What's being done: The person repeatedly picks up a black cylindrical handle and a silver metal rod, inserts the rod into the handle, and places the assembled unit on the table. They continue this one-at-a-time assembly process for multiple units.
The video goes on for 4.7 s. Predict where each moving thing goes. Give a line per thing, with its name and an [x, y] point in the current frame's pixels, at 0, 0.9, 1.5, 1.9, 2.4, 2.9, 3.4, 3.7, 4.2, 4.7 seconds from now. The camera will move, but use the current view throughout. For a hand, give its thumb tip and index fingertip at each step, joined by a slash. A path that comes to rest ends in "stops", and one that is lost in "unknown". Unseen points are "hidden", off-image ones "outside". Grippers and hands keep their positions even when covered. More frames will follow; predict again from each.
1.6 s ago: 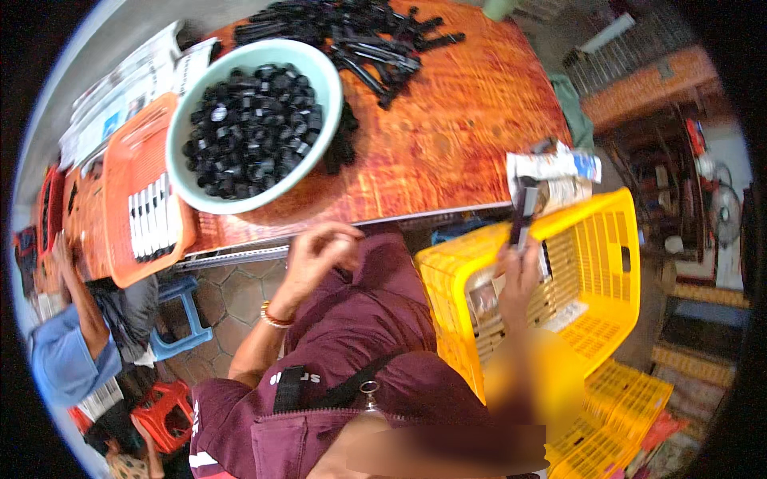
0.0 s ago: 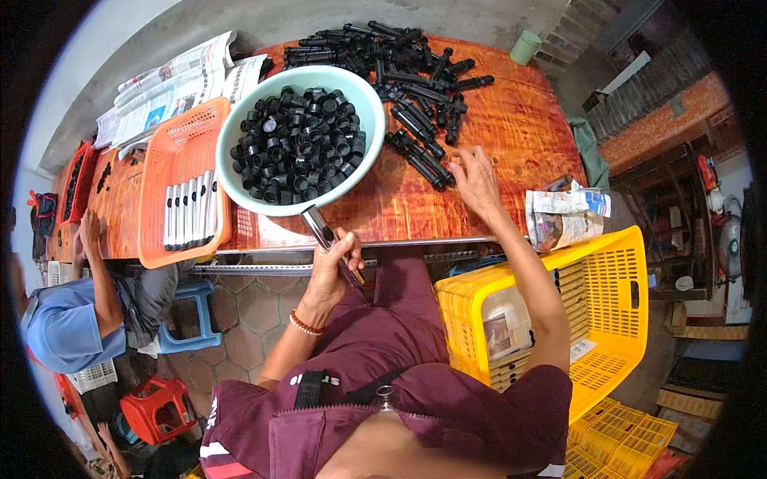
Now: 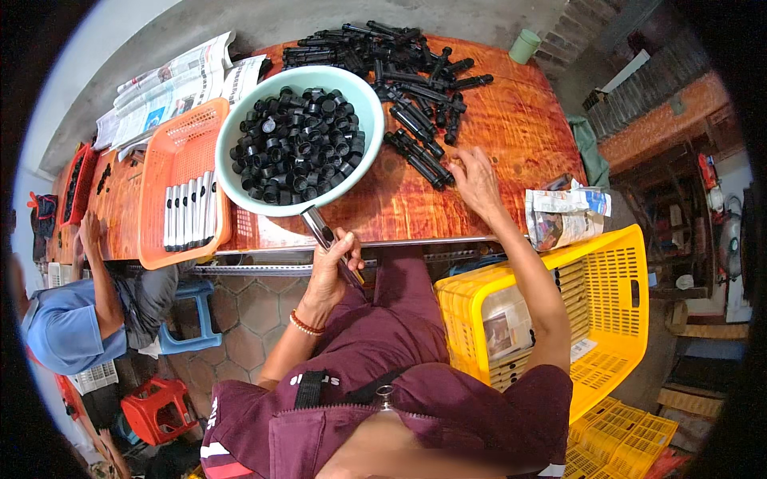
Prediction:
silver metal tube: [332, 245] [332, 220] [345, 217] [334, 192] [370, 201] [370, 202] [375, 202] [373, 204] [375, 205] [363, 196]
black plastic handle rod: [429, 166] [423, 228] [403, 246] [409, 258] [413, 281] [412, 280] [414, 278] [412, 274] [413, 272] [412, 261]
left hand: [352, 233]/[346, 247] [353, 209]/[361, 190] [367, 203]/[367, 205] [329, 164]/[347, 182] [371, 173]/[382, 195] [375, 178]/[385, 195] [383, 179]/[391, 198] [381, 180]/[389, 202] [383, 181]/[389, 206] [342, 175]/[375, 187]
right hand: [450, 167]/[456, 154] [442, 240]/[422, 238] [398, 238]/[392, 237] [408, 254]/[398, 257] [401, 251]/[398, 267] [400, 258]/[395, 262] [405, 257]/[400, 265] [405, 259]/[400, 266] [406, 259]/[401, 265] [400, 256]/[398, 254]

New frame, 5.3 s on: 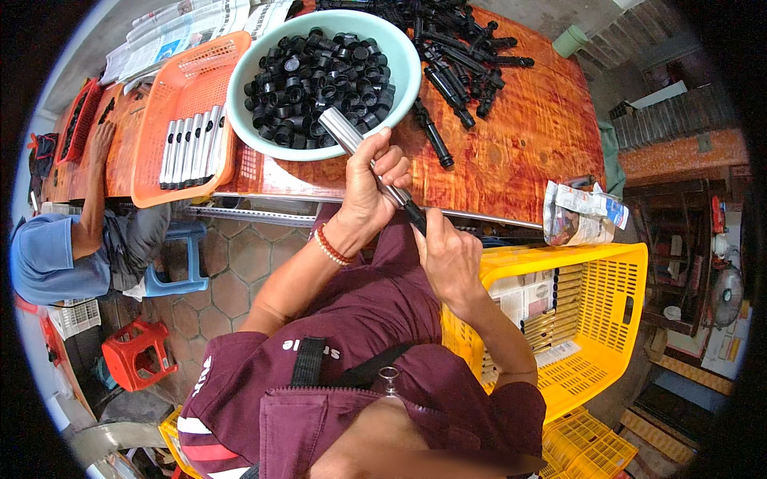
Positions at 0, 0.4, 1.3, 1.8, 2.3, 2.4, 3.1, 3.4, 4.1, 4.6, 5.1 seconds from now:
silver metal tube: [363, 157] [345, 150] [382, 169] [361, 155] [369, 160] [372, 160] [416, 160] [428, 166] [437, 168] [434, 166] [426, 165]
black plastic handle rod: [419, 220] [413, 210] [410, 206] [408, 204] [413, 210] [414, 211] hidden hidden hidden hidden hidden
black plastic end cap: hidden hidden hidden hidden hidden hidden hidden hidden hidden [370, 107] [432, 152]
left hand: [383, 127]/[371, 157] [351, 118]/[341, 148] [400, 141]/[388, 170] [372, 127]/[361, 156] [386, 138]/[371, 167] [387, 138]/[373, 167] [438, 157]/[422, 168] [445, 169]/[434, 168] [446, 173]/[441, 167] [446, 171]/[439, 166] [442, 168]/[439, 161]
right hand: [415, 228]/[432, 223] [409, 219]/[429, 191] [438, 169]/[431, 127] [404, 217]/[418, 204] [401, 214]/[417, 213] [401, 214]/[417, 213] [461, 187]/[464, 184] [444, 121]/[448, 122] [362, 141]/[368, 127] [376, 114]/[368, 102] [442, 163]/[428, 141]

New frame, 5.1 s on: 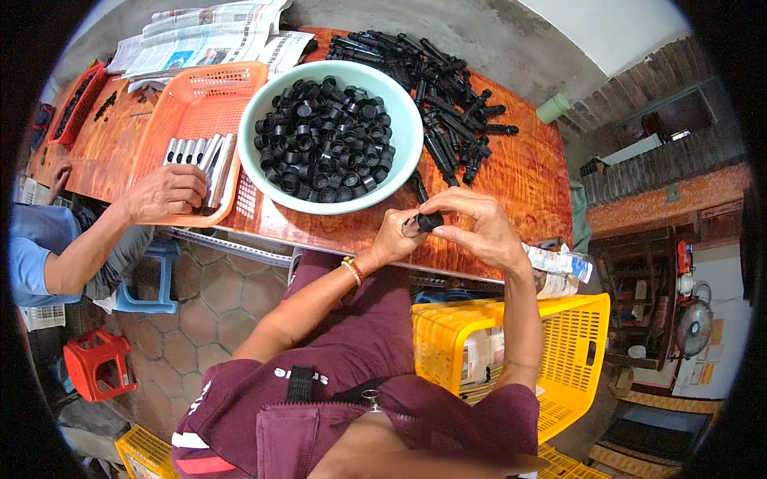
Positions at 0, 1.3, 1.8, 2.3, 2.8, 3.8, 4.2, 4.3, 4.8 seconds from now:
left hand: [429, 229]/[427, 223] [431, 232]/[424, 228] [431, 234]/[431, 226] [431, 231]/[427, 225] [424, 243]/[424, 231] [421, 244]/[419, 236] [422, 251]/[420, 245] [422, 249]/[418, 242] [430, 232]/[423, 226]
right hand: [437, 231]/[428, 210] [430, 231]/[427, 208] [431, 240]/[428, 215] [432, 215]/[430, 196] [370, 219]/[387, 216] [363, 222]/[380, 218] [367, 214]/[381, 212] [369, 209]/[385, 209] [517, 194]/[520, 195]

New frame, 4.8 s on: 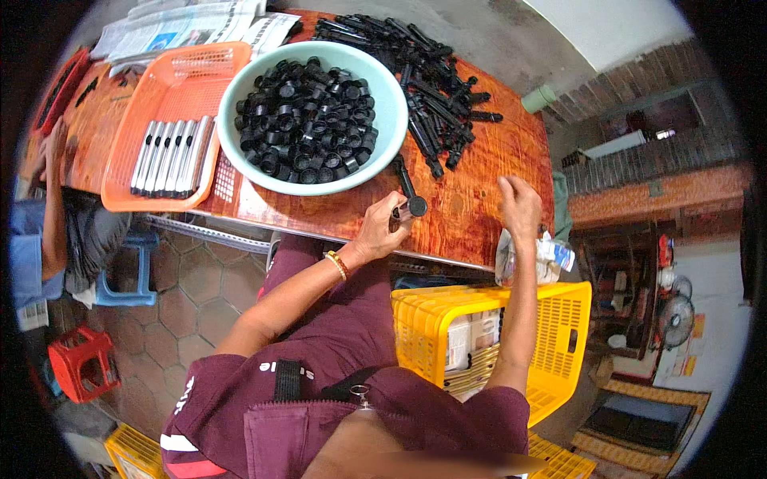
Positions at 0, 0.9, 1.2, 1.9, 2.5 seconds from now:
short gray metal cylinder tool: [532, 219] [529, 209] [503, 197] [447, 193] [443, 189]
right hand: [501, 180]/[503, 181] [523, 216]/[532, 209] [500, 194]/[498, 186] [436, 203]/[444, 176] [431, 198]/[445, 172]

